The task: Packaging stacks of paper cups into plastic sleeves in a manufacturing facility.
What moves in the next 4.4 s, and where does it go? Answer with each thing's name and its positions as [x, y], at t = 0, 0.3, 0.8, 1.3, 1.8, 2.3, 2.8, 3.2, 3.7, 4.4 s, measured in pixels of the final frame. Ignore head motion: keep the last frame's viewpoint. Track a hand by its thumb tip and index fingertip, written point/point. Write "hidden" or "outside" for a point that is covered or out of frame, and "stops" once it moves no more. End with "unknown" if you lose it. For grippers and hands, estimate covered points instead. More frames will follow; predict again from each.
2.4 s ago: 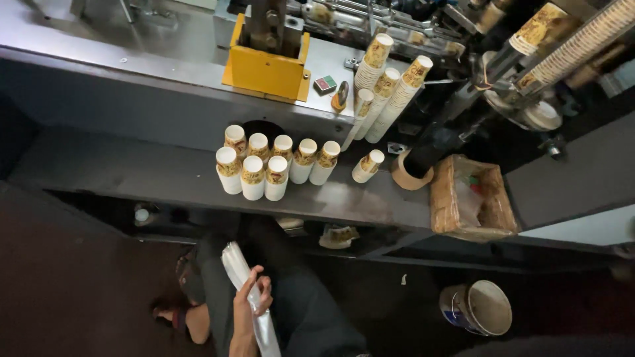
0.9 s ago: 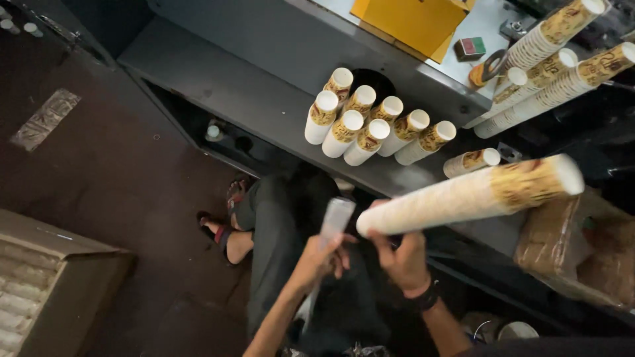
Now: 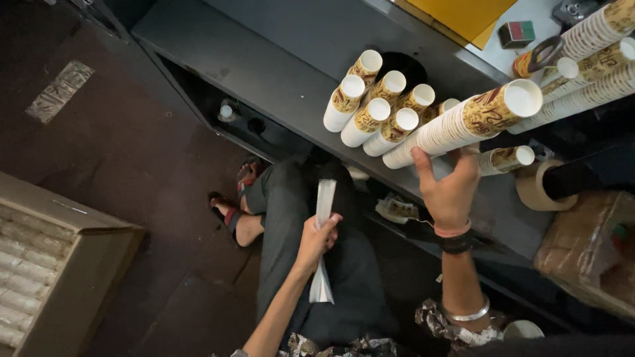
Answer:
tall stack of printed paper cups: [461, 125] [479, 120] [545, 145] [450, 161] [458, 158] [457, 161] [435, 167] stops
short stack of printed paper cups: [504, 160] [504, 160] [504, 160] [504, 160] [504, 160] [504, 160] [504, 160] [511, 163] [455, 183] [463, 183]
right hand: [415, 152]/[443, 132] [426, 147]/[454, 128] [478, 164]/[535, 132] [431, 173]/[459, 152] [445, 167]/[477, 142] [464, 168]/[505, 139] [452, 196]/[478, 188] [487, 170]/[517, 164] [425, 193]/[446, 191] [501, 186]/[538, 171]

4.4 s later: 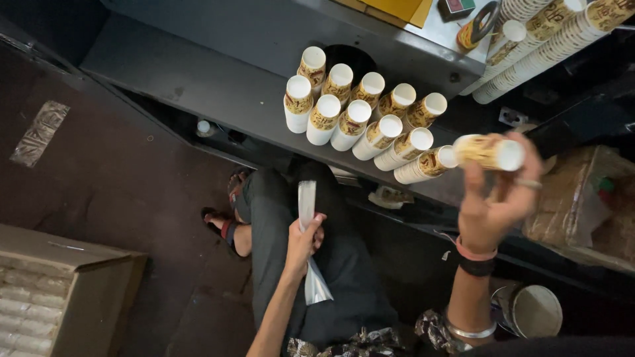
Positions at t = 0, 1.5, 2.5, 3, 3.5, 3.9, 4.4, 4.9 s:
bundle of clear plastic sleeves: [309, 240] [310, 240] [312, 242] [311, 242] [310, 242] [310, 241] [310, 241] [305, 252]
short stack of printed paper cups: [425, 166] [453, 165] [437, 164] stops
left hand: [318, 216]/[323, 219] [321, 217]/[325, 220] [324, 219]/[328, 222] [323, 218]/[328, 221] [322, 218]/[327, 222] [322, 218]/[327, 221] [322, 217]/[326, 220] [321, 233]/[326, 235]
right hand: [461, 163]/[495, 141] [456, 173]/[477, 156] [444, 188]/[466, 179] [448, 188]/[477, 171] [465, 175]/[487, 163] [451, 185]/[477, 169] [456, 178]/[488, 156] [382, 232]/[396, 211]

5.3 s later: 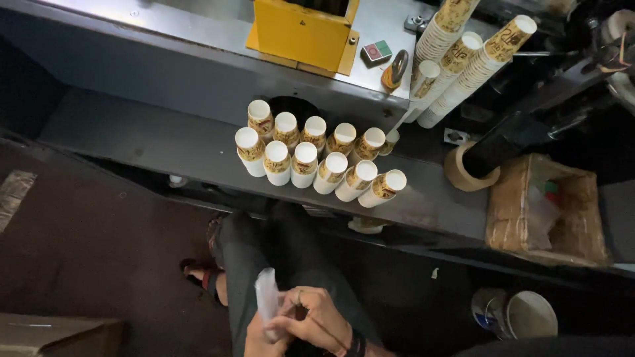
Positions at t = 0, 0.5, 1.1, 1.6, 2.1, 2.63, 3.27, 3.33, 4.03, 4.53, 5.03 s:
bundle of clear plastic sleeves: [268, 302] [261, 310] [246, 298] [264, 295] [318, 299] [361, 240] [274, 297] [269, 314] [269, 303] [269, 295] [248, 302]
short stack of printed paper cups: [382, 188] [382, 188] [382, 188] [382, 188] [382, 188] [386, 196] [293, 341] [288, 337] hidden hidden hidden
clear plastic sleeve: hidden [290, 298] [284, 321] [298, 327] [321, 341] [388, 204] [293, 338] [290, 330] hidden hidden hidden
left hand: [284, 316]/[280, 300] [286, 308]/[283, 303] [278, 297]/[275, 290] [292, 298]/[295, 302] [330, 321]/[329, 322] [366, 204]/[367, 201] [290, 315]/[292, 308] [285, 325]/[287, 304] unknown
right hand: [271, 321]/[283, 315] [293, 293]/[299, 300] [285, 285]/[277, 275] [307, 294]/[311, 306] [345, 328]/[333, 322] [395, 186]/[393, 177] [301, 328]/[305, 342] [298, 306]/[295, 321] [296, 287]/[293, 270] [273, 312]/[271, 297] [284, 307]/[290, 307]

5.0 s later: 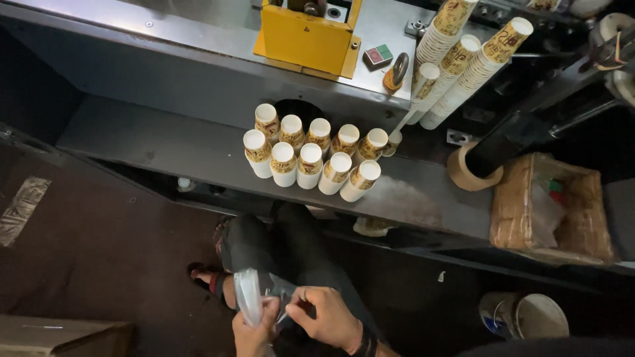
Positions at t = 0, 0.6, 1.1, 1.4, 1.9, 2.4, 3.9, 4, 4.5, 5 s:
bundle of clear plastic sleeves: [251, 302] [262, 296] [261, 303] [264, 290] [304, 282] [334, 237] hidden [189, 322] [258, 304] [264, 306]
tall stack of printed paper cups: [360, 181] [360, 181] [360, 181] [360, 181] [360, 181] [359, 195] hidden hidden hidden hidden
clear plastic sleeve: [279, 300] [301, 316] [295, 317] [294, 327] [326, 325] [361, 196] hidden hidden hidden hidden
left hand: [275, 303]/[275, 300] [282, 298]/[287, 298] [277, 306]/[283, 307] [293, 298]/[293, 299] [318, 297]/[317, 301] [338, 203]/[340, 204] [185, 334]/[199, 327] [197, 310]/[212, 305] [287, 312]/[285, 304] [282, 304]/[290, 310]
right hand: [285, 306]/[292, 307] [303, 283]/[293, 293] [305, 280]/[300, 290] [304, 295]/[309, 308] [348, 286]/[343, 288] [376, 188]/[376, 177] [306, 273]/[294, 283] [282, 298]/[275, 296] [291, 291]/[296, 302] [298, 292]/[298, 295]

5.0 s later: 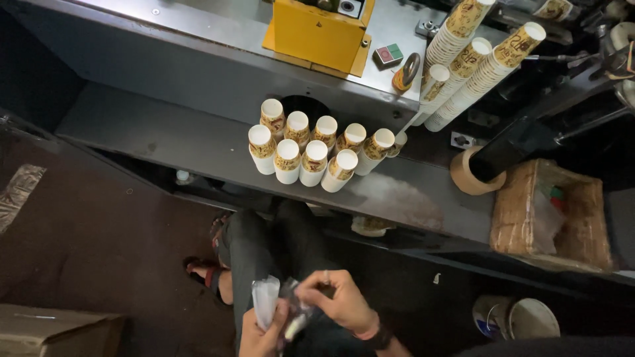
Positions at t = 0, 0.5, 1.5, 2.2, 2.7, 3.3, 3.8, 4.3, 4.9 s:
bundle of clear plastic sleeves: [265, 305] [261, 295] [296, 275] [313, 269] [269, 309] outside [273, 292] [266, 302] [259, 306]
stack of printed paper cups: [339, 171] [339, 171] [339, 171] [325, 253] [295, 334] outside hidden hidden hidden
clear plastic sleeve: [296, 312] [293, 310] [315, 323] [325, 253] [295, 326] outside hidden hidden hidden
clear plastic sleeve: hidden hidden hidden hidden hidden hidden hidden [291, 303] [228, 313]
left hand: [284, 304]/[291, 310] [290, 292]/[296, 287] [312, 291]/[313, 294] [318, 232]/[325, 229] [284, 314]/[288, 312] [235, 347]/[235, 338] [271, 303]/[257, 276] [286, 297]/[287, 301] [280, 288]/[284, 289]
right hand: [302, 293]/[302, 296] [310, 285]/[294, 276] [341, 293]/[336, 291] [337, 217]/[342, 216] [301, 296]/[299, 311] [302, 280]/[297, 271] [273, 313]/[267, 296] [297, 281]/[300, 282] [297, 283]/[283, 273]

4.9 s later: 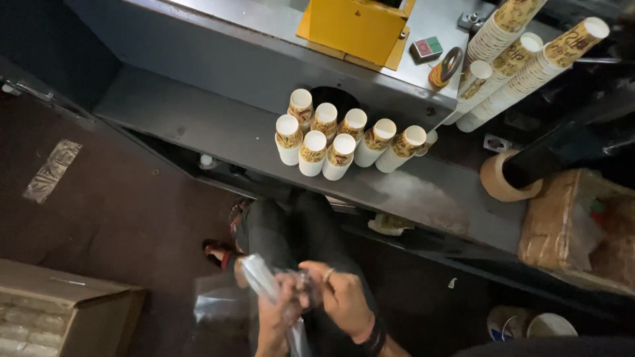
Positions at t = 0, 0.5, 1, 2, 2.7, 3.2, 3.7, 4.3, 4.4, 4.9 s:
bundle of clear plastic sleeves: [274, 296] [277, 289] [299, 289] [322, 232] [291, 288] [254, 304] [252, 296] [281, 289] [285, 285] [278, 294]
stack of printed paper cups: [338, 157] [338, 157] [338, 157] [351, 195] [308, 339] [287, 342] hidden hidden hidden hidden
clear plastic sleeve: [243, 299] [255, 291] [277, 315] [352, 195] [308, 335] [287, 338] hidden hidden hidden hidden
clear plastic sleeve: hidden hidden hidden hidden hidden hidden hidden [305, 290] [312, 292] [245, 295]
left hand: [295, 279]/[299, 281] [302, 282]/[307, 278] [314, 293]/[311, 293] [326, 198]/[328, 195] [311, 302]/[310, 299] [276, 324]/[272, 315] [252, 295]/[241, 277] [298, 285]/[303, 289] [301, 285]/[309, 291] [298, 282]/[302, 279]
right hand: [314, 276]/[300, 265] [318, 267]/[306, 261] [318, 299]/[322, 306] [352, 182]/[352, 169] [312, 312]/[316, 328] [290, 303]/[284, 294] [284, 299]/[280, 286] [310, 276]/[310, 281] [317, 279]/[319, 293] [309, 272]/[296, 266]

